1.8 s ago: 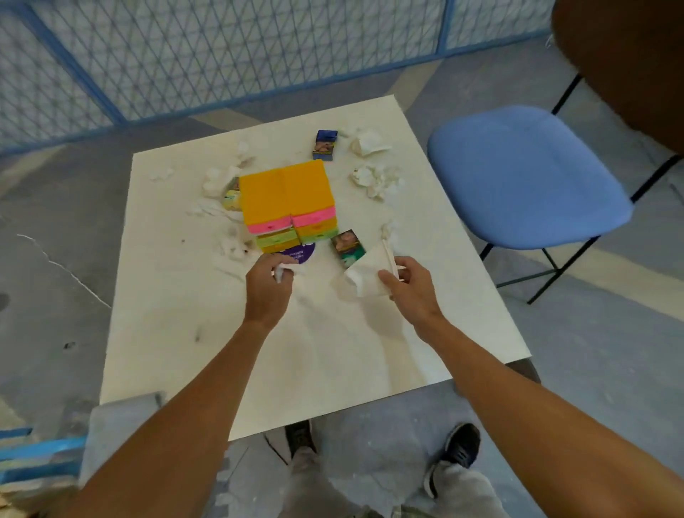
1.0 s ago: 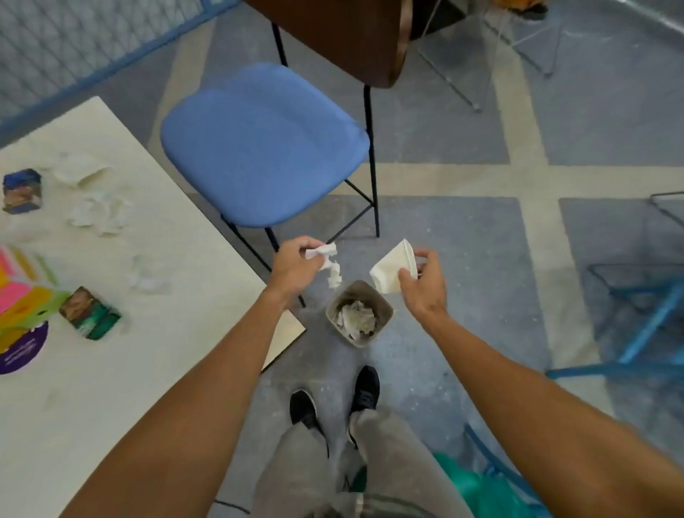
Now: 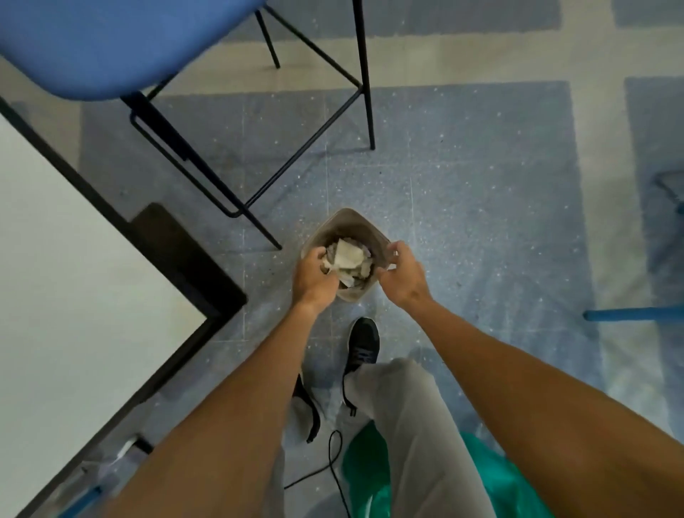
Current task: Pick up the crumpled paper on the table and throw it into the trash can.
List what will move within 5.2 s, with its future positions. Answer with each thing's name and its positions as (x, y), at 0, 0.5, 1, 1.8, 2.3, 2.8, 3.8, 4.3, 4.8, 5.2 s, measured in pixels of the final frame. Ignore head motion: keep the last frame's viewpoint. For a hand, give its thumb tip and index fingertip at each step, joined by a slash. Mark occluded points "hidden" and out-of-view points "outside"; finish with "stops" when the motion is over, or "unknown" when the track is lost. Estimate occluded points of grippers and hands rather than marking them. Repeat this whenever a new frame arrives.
twisted white tissue: outside outside outside outside outside outside (319, 167) (361, 241) hidden hidden
small crumpled white tissue: outside outside outside outside outside outside (265, 187) (335, 263) hidden hidden
left hand: (333, 273)/(326, 249) (208, 234)/(206, 157) outside outside outside outside (261, 186)/(257, 180) (341, 268)/(337, 261) (319, 240)/(322, 231) (206, 158)/(199, 128)
right hand: (379, 269)/(385, 254) (278, 220)/(304, 137) outside outside outside outside (332, 175)/(315, 170) (366, 241)/(352, 234) (352, 202)/(336, 196) (265, 105)/(233, 90)

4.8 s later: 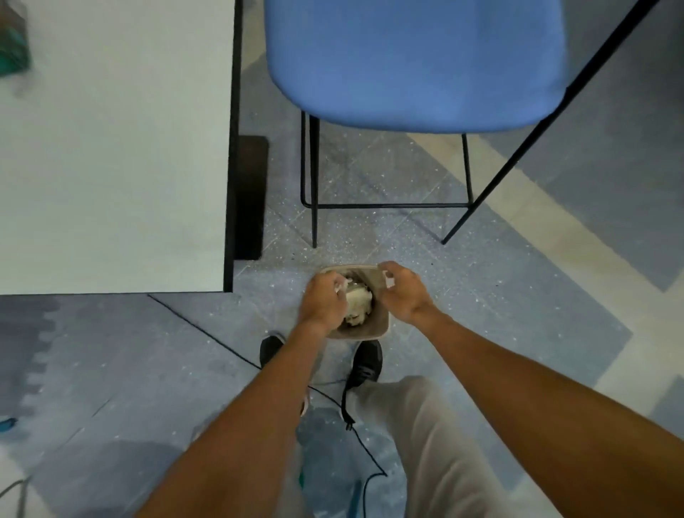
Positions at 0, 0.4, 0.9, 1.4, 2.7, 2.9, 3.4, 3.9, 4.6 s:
crumpled white tissue: outside outside outside outside outside outside (323, 250) (336, 304) hidden
torn white tissue: outside outside outside outside outside (217, 7) (355, 255) (363, 302) hidden
left hand: (339, 286)/(346, 282) (312, 210)/(325, 189) (66, 23)/(81, 5) outside outside outside (313, 261)/(325, 243) (333, 319)/(334, 300) (329, 164)/(333, 120)
right hand: (383, 284)/(377, 269) (375, 207)/(367, 179) (194, 13)/outside outside outside (246, 2)/outside (374, 262)/(369, 257) (368, 318)/(369, 310) (373, 167)/(386, 133)

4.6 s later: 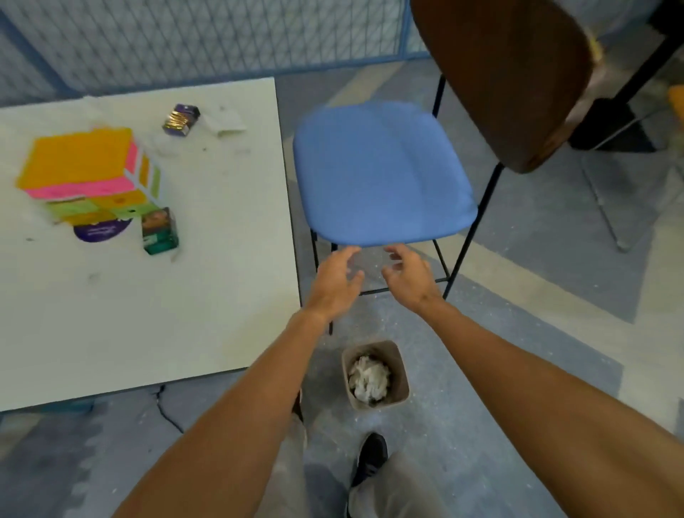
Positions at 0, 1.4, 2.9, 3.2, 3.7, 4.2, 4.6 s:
blue cigarette pack: (182, 120) (174, 106) (288, 199) (357, 297) (364, 368) (366, 378) (369, 390)
folded white napkin: (226, 122) (226, 122) (343, 222) (404, 323) (390, 374) (382, 371) (382, 371)
left hand: (361, 272)/(359, 249) (170, 118)/(168, 109) (296, 210)/(288, 205) (357, 309)/(357, 300) (362, 374)/(362, 374) (370, 351)/(371, 342) (356, 285)/(358, 256)
right hand: (383, 269)/(386, 251) (211, 125)/(217, 114) (365, 227)/(363, 229) (423, 326)/(421, 327) (403, 380)/(400, 379) (405, 352)/(405, 344) (396, 281)/(399, 256)

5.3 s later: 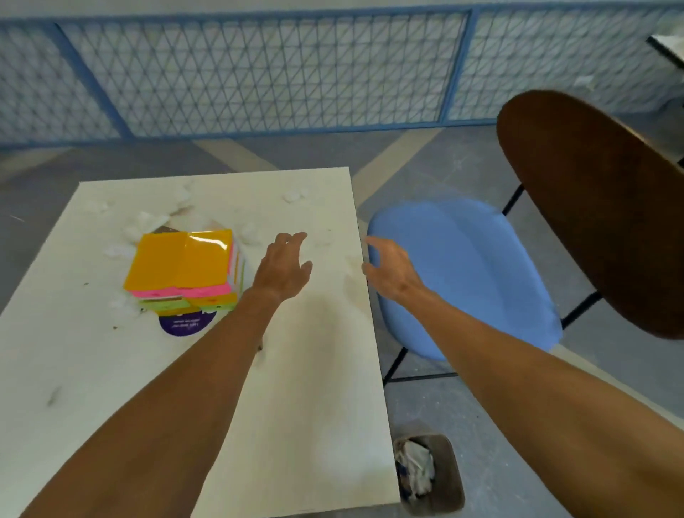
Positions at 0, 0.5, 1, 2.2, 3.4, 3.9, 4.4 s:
small white tissue scrap: (295, 195) (295, 195) (295, 195) (254, 196) (245, 198) (320, 266) (454, 439)
crumpled white tissue scrap: (250, 233) (250, 233) (250, 233) (250, 233) (285, 213) (356, 264) (477, 438)
left hand: (309, 260)/(302, 232) (281, 204)/(275, 190) (287, 200)/(281, 188) (247, 197)/(247, 189) (235, 197)/(233, 199) (293, 266)/(311, 258) (441, 447)/(447, 448)
right hand: (366, 263)/(366, 238) (318, 204)/(318, 190) (301, 194)/(300, 184) (259, 193)/(262, 183) (289, 203)/(290, 199) (368, 270)/(365, 271) (504, 457)/(499, 451)

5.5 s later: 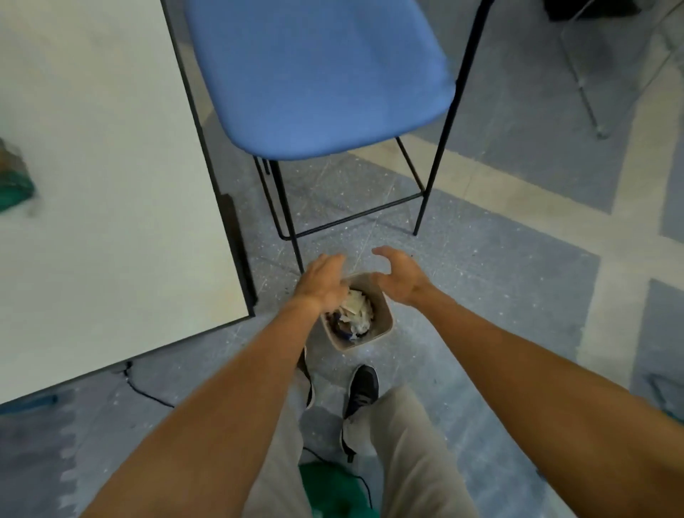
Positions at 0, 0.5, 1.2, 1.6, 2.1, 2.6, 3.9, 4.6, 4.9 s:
long crumpled white tissue: outside outside outside outside outside outside (201, 116) (345, 315) hidden
stained crumpled tissue: outside outside outside outside outside outside (295, 163) (374, 316) hidden
left hand: (345, 278)/(342, 256) (247, 152)/(224, 101) outside outside outside outside (186, 131)/(190, 115) (340, 321)/(345, 311) (338, 322)/(340, 309)
right hand: (373, 275)/(375, 250) (305, 151)/(306, 103) outside outside outside outside (300, 155)/(302, 156) (380, 320)/(380, 312) (375, 325)/(377, 309)

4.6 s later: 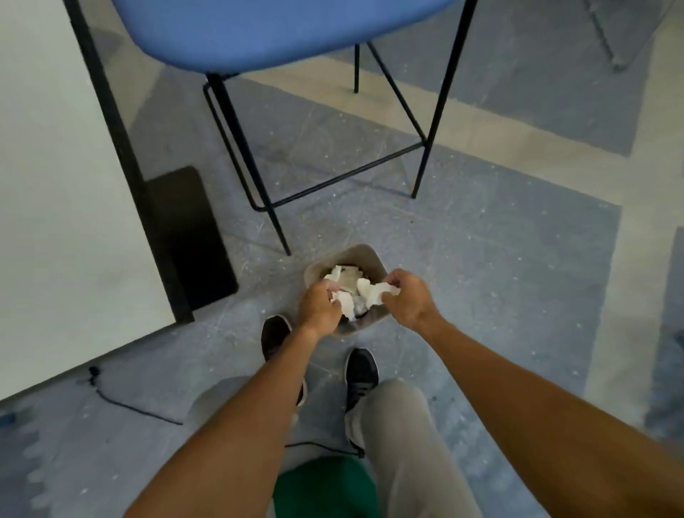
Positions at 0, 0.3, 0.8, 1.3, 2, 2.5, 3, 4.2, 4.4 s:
left hand: (335, 303)/(340, 290) (332, 304)/(333, 288) (292, 189)/(285, 130) outside outside outside outside outside unknown
right hand: (386, 297)/(384, 288) (379, 304)/(380, 284) (348, 175)/(358, 117) outside outside outside outside outside outside

